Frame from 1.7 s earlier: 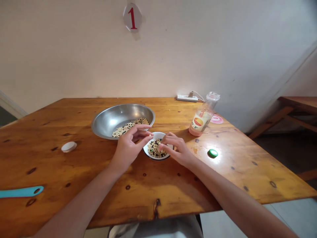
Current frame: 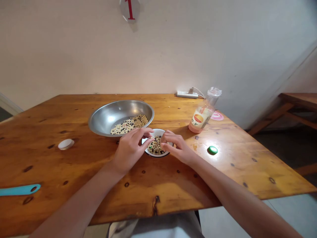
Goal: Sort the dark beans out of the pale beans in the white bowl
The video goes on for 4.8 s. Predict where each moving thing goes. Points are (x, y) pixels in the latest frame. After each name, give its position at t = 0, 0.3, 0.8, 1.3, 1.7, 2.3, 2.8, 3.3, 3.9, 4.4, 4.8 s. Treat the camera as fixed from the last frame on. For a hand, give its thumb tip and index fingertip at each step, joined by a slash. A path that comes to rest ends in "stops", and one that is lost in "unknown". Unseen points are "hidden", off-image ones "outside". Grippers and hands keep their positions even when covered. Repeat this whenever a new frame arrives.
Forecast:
left hand: (151, 139)/(153, 133) (152, 139)/(153, 133) (153, 142)/(160, 138) (155, 138)/(155, 140) (155, 140)/(154, 143) (136, 129)/(134, 131) (139, 128)/(139, 131) (139, 122)/(140, 124) (153, 135)/(148, 135) (154, 137)/(153, 136) (154, 138)/(155, 135)
right hand: (160, 143)/(166, 152) (159, 143)/(166, 152) (158, 145)/(162, 152) (159, 142)/(156, 144) (158, 143)/(156, 144) (158, 142)/(158, 145) (158, 142)/(158, 144) (159, 141)/(158, 144) (162, 137)/(163, 143) (162, 139)/(164, 145) (162, 139)/(164, 145)

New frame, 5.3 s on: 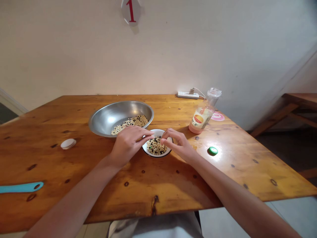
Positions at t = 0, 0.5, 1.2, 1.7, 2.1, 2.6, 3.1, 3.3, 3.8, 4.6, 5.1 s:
left hand: (153, 138)/(154, 135) (153, 138)/(154, 135) (154, 140)/(156, 138) (156, 142)/(157, 140) (155, 140)/(157, 137) (153, 137)/(154, 138) (150, 135)/(152, 136) (145, 131)/(147, 131) (149, 134)/(151, 135) (154, 138)/(155, 139) (156, 140)/(155, 139)
right hand: (160, 140)/(163, 146) (160, 140)/(163, 146) (159, 142)/(161, 146) (159, 142)/(161, 147) (160, 140)/(161, 145) (160, 139)/(161, 143) (160, 139)/(161, 141) (161, 138)/(161, 139) (161, 138)/(158, 134) (161, 139)/(162, 141) (162, 138)/(164, 140)

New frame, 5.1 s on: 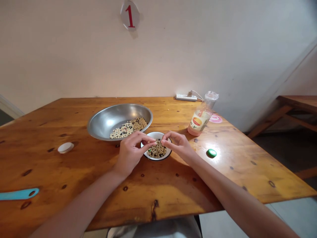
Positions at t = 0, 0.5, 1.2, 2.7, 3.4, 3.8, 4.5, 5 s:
left hand: (155, 143)/(154, 142) (156, 144)/(148, 145) (158, 146)/(149, 147) (155, 143)/(155, 145) (148, 141)/(148, 143) (137, 130)/(138, 131) (132, 142)/(130, 131) (132, 143)/(132, 141)

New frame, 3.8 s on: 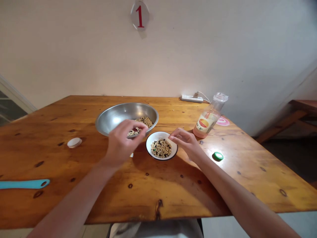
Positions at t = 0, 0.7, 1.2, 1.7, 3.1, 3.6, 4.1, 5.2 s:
left hand: (144, 128)/(145, 130) (137, 141)/(135, 130) (138, 141)/(137, 140) (138, 140)/(139, 141) (156, 137)/(154, 136) (158, 139)/(158, 138) (158, 139)/(156, 138) (157, 140)/(156, 140)

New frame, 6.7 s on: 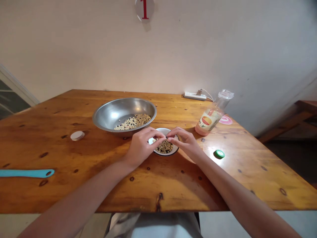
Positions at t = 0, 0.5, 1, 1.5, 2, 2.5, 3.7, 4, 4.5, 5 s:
left hand: (165, 138)/(165, 140) (160, 133)/(158, 134) (157, 129)/(155, 130) (162, 136)/(160, 136) (162, 137)/(159, 130) (163, 139)/(157, 132) (163, 139)/(160, 132) (163, 138)/(163, 133) (163, 138)/(164, 134) (154, 128)/(154, 124)
right hand: (168, 139)/(167, 139) (171, 134)/(173, 135) (173, 132)/(172, 133) (171, 135)/(170, 139) (171, 136)/(172, 140) (171, 137)/(173, 141) (169, 138)/(171, 142) (167, 140)/(166, 141) (166, 139)/(167, 140) (171, 135)/(172, 135)

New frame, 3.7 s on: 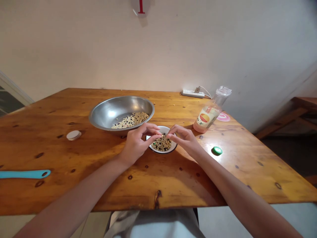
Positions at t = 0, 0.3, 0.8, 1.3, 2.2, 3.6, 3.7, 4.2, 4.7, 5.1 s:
left hand: (161, 137)/(158, 130) (161, 136)/(160, 131) (161, 136)/(162, 132) (152, 126)/(151, 122) (161, 137)/(160, 134) (160, 140)/(160, 128) (159, 140)/(160, 129) (160, 141)/(163, 130) (162, 143)/(164, 136) (161, 143)/(160, 145)
right hand: (167, 136)/(169, 140) (165, 138)/(164, 138) (164, 137)/(165, 138) (168, 132)/(170, 133) (166, 135)/(166, 138) (165, 137)/(166, 139) (165, 137)/(166, 139) (164, 139)/(165, 141) (161, 141)/(162, 142) (159, 140)/(160, 142)

